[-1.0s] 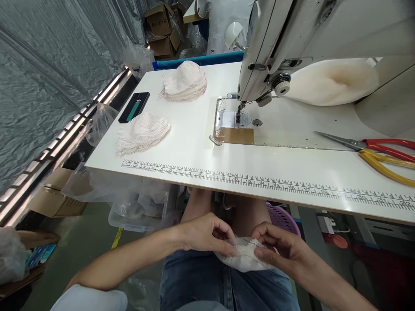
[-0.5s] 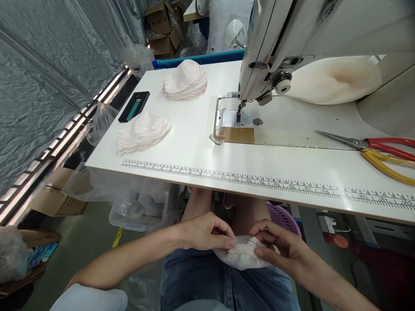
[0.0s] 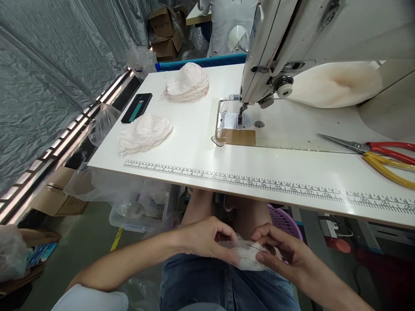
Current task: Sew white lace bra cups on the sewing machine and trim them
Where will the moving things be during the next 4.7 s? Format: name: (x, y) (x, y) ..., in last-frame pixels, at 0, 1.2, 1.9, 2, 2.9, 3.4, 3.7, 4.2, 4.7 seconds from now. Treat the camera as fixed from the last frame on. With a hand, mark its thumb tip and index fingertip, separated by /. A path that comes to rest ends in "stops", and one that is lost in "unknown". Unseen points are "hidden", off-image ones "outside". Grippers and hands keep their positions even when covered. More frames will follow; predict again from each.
white lace bra cup: (248, 256) (244, 254) (250, 252) (249, 253) (246, 259) (245, 254) (236, 243) (247, 177) (288, 203)
white lace bra cup: hidden hidden hidden hidden hidden hidden (205, 238) (196, 179) (180, 148)
left hand: (245, 268)/(242, 257) (240, 258)/(240, 257) (234, 254)/(237, 251) (234, 253)/(237, 252) (238, 267)/(240, 260) (242, 252)/(239, 248) (244, 234)/(225, 227) (209, 127)/(195, 149) (300, 171)/(276, 175)
right hand: (255, 247)/(252, 243) (243, 251)/(245, 256) (263, 237)/(267, 246) (265, 238)/(269, 248) (254, 251)/(257, 257) (249, 246)/(247, 234) (253, 228)/(253, 231) (282, 148)/(275, 158) (293, 164)/(278, 171)

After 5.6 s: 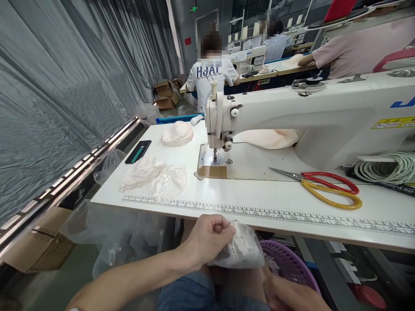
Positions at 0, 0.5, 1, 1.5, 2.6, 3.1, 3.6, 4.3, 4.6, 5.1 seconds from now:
white lace bra cup: (241, 247) (240, 264) (240, 264) (237, 254) (220, 167) (219, 164) (225, 161) stops
left hand: (243, 231)/(231, 240) (255, 251)/(244, 262) (254, 259)/(238, 261) (233, 260)/(219, 249) (213, 166)/(214, 169) (211, 162)/(214, 166) (212, 165)/(218, 167) (213, 165)/(219, 166) (209, 161)/(211, 169) (213, 166)/(215, 170)

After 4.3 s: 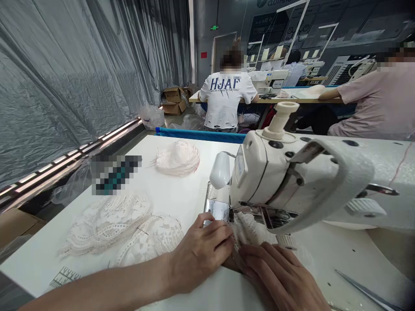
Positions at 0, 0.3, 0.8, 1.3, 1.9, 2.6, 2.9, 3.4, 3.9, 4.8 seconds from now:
white lace bra cup: (248, 234) (246, 233) (247, 235) (248, 234) (250, 236) (245, 232) (239, 231) (242, 236) (241, 234) (236, 309)
left hand: (227, 242)/(237, 244) (222, 237)/(223, 249) (226, 244)/(229, 249) (227, 244)/(230, 251) (226, 245)/(236, 246) (229, 244)/(237, 242) (226, 229)/(236, 229) (224, 230)/(234, 230) (222, 227)/(230, 227) (233, 279)/(218, 257)
right hand: (257, 263)/(244, 267) (245, 270)/(240, 260) (254, 270)/(240, 263) (253, 267)/(239, 263) (254, 276)/(240, 272) (247, 271)/(240, 241) (243, 253)/(237, 226) (257, 298)/(243, 260) unknown

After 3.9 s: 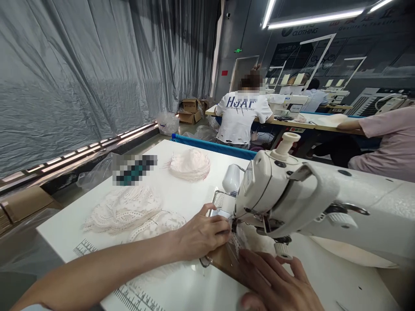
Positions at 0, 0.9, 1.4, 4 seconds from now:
white lace bra cup: (243, 243) (230, 308) hidden hidden
left hand: (225, 234)/(232, 235) (230, 282)/(217, 260) outside unknown

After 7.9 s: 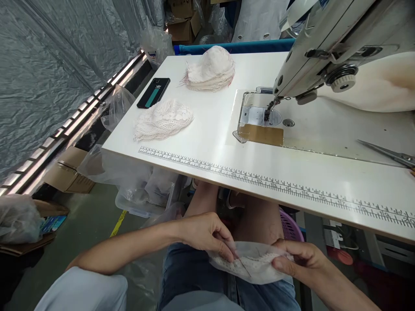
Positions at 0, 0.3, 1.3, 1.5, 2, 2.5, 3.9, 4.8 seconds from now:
white lace bra cup: (253, 263) (252, 262) (249, 259) (251, 261) (248, 258) (246, 256) stops
left hand: (241, 267)/(243, 261) (238, 269)/(239, 262) (244, 266)/(237, 256) (251, 272)/(246, 257) (247, 263)/(241, 256) (247, 265)/(241, 254) (246, 261)/(242, 254) (249, 255)/(245, 252)
right hand: (268, 261)/(268, 268) (264, 263)/(263, 266) (252, 257)/(256, 267) (252, 259)/(256, 267) (255, 262)/(253, 262) (254, 254)/(252, 263) (255, 250)/(260, 260) (255, 251)/(258, 259)

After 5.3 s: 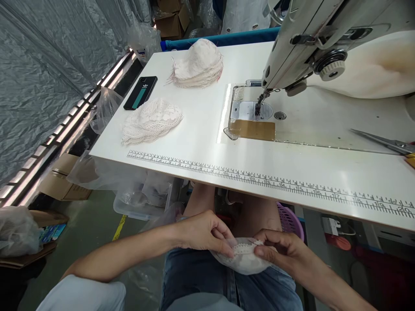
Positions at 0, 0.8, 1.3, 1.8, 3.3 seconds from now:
white lace bra cup: (244, 257) (245, 257) (242, 257) (296, 225) (301, 262)
left hand: (241, 262)/(239, 253) (239, 264)/(238, 254) (248, 235)/(248, 244) (355, 232)/(318, 180) (322, 264)/(275, 225)
right hand: (252, 251)/(255, 257) (252, 255)/(252, 256) (257, 242)/(255, 243) (318, 195)/(312, 202) (353, 262)/(333, 263)

